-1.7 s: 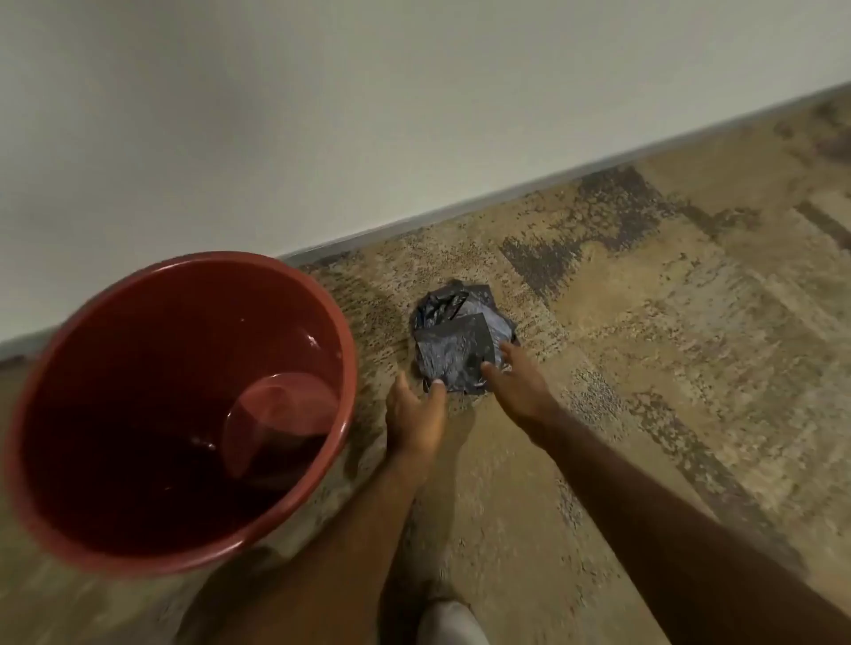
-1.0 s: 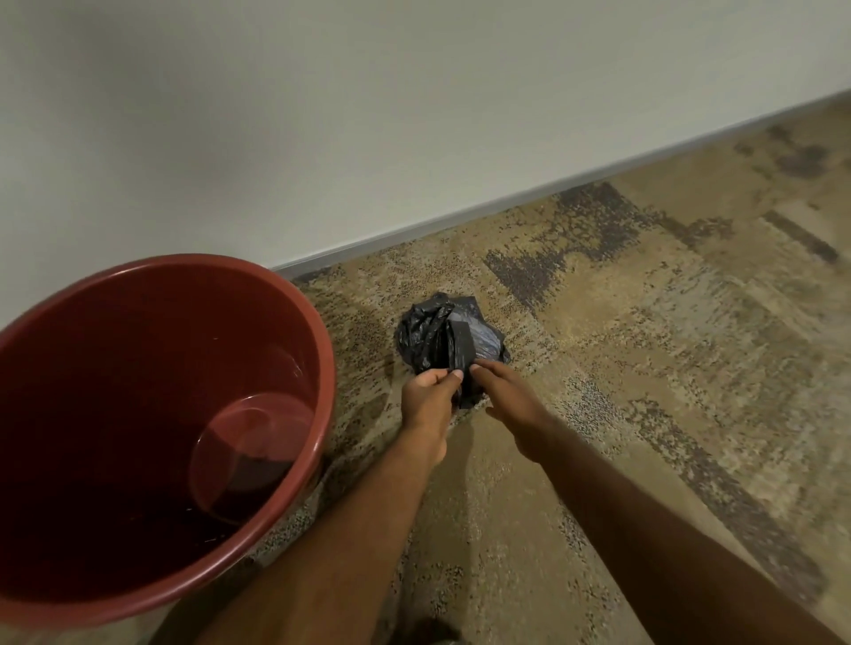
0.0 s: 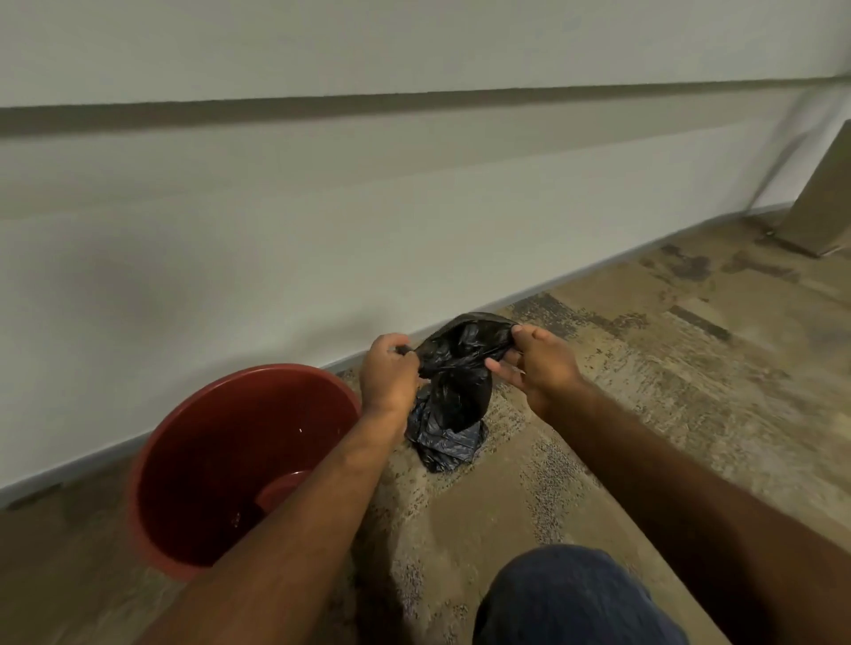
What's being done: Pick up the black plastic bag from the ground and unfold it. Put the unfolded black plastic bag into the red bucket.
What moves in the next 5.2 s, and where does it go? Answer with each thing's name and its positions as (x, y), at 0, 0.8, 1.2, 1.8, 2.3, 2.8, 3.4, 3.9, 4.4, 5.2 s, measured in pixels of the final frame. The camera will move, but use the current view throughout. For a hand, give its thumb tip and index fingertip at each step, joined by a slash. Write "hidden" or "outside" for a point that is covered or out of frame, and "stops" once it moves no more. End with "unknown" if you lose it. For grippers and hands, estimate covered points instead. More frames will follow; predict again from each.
black plastic bag: (460, 362) (469, 379) (476, 377) (488, 383) (510, 338) (529, 390) (460, 400) (285, 331) (172, 346) (226, 446)
left hand: (406, 358)/(414, 343) (383, 324)/(374, 316) (466, 371)/(456, 377) (417, 333)/(435, 319) (458, 241)/(464, 257) (440, 419)/(447, 422) (365, 328)/(346, 264) (112, 338)/(55, 237) outside (24, 422)/(4, 350)
right hand: (516, 333)/(505, 334) (508, 353)/(510, 357) (523, 318)/(509, 346) (585, 362)/(577, 354) (566, 284)/(590, 259) (580, 465)/(581, 450) (523, 306)/(539, 242) (362, 275)/(383, 161) (286, 233)/(301, 142) (311, 315)/(310, 255)

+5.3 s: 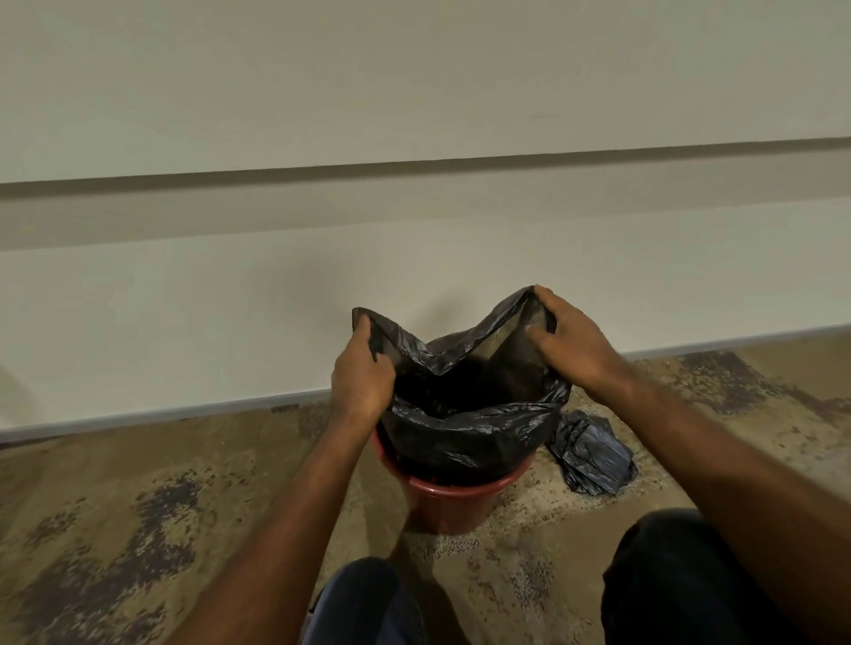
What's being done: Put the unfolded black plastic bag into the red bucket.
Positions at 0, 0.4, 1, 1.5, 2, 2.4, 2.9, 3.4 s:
black plastic bag: (464, 396) (459, 416) (456, 435) (462, 443) (463, 447) (458, 436) (457, 430) (454, 430)
left hand: (374, 355)/(363, 312) (381, 399)/(363, 359) (388, 424)/(378, 399) (423, 496)/(381, 410) (406, 484)/(383, 415) (391, 456)/(388, 401) (374, 405)/(386, 389) (393, 380)/(394, 370)
right hand: (533, 326)/(539, 283) (520, 378)/(529, 332) (522, 431)/(528, 391) (526, 459)/(550, 391) (541, 475)/(545, 395) (521, 445)/(529, 388) (523, 395)/(508, 380) (502, 371)/(500, 373)

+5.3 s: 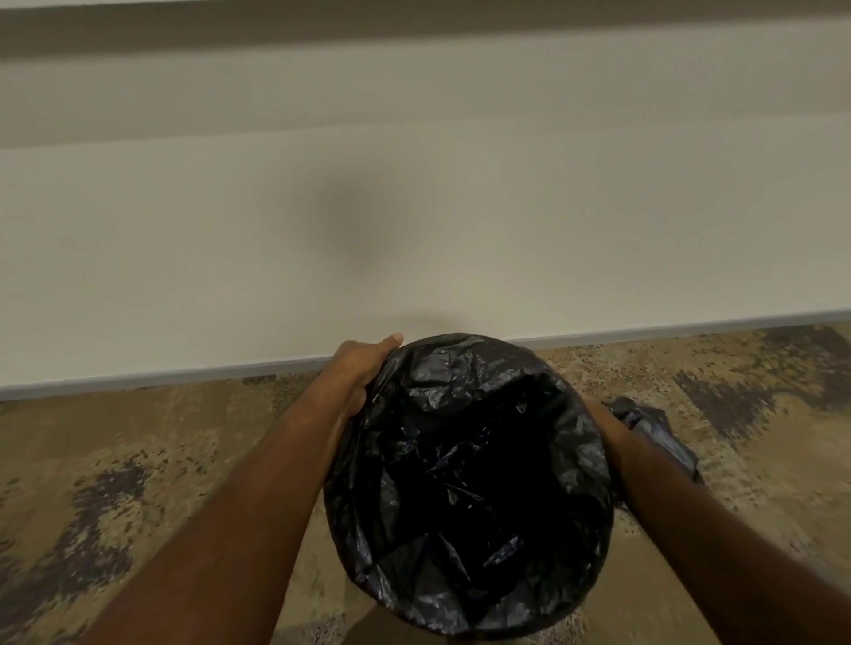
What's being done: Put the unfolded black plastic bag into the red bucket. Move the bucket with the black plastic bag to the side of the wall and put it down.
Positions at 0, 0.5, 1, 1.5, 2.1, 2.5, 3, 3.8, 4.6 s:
black plastic bag: (468, 481) (468, 478) (468, 470) (468, 445) (468, 430) (502, 389) (546, 249) hidden hidden
red bucket: (468, 484) (469, 478) (470, 470) (469, 445) (467, 433) (496, 413) (523, 340) hidden hidden
left hand: (402, 332)/(390, 362) (378, 367)/(381, 372) (347, 389)/(359, 405) (359, 414)/(358, 412) (326, 415)/(371, 423) (399, 414)/(399, 416) (408, 424)/(387, 398) unknown
right hand: (557, 388)/(544, 394) (582, 421)/(581, 397) (578, 444)/(579, 412) (568, 445)/(568, 424) (554, 459)/(550, 455) (613, 444)/(603, 415) (830, 367)/(776, 318) unknown

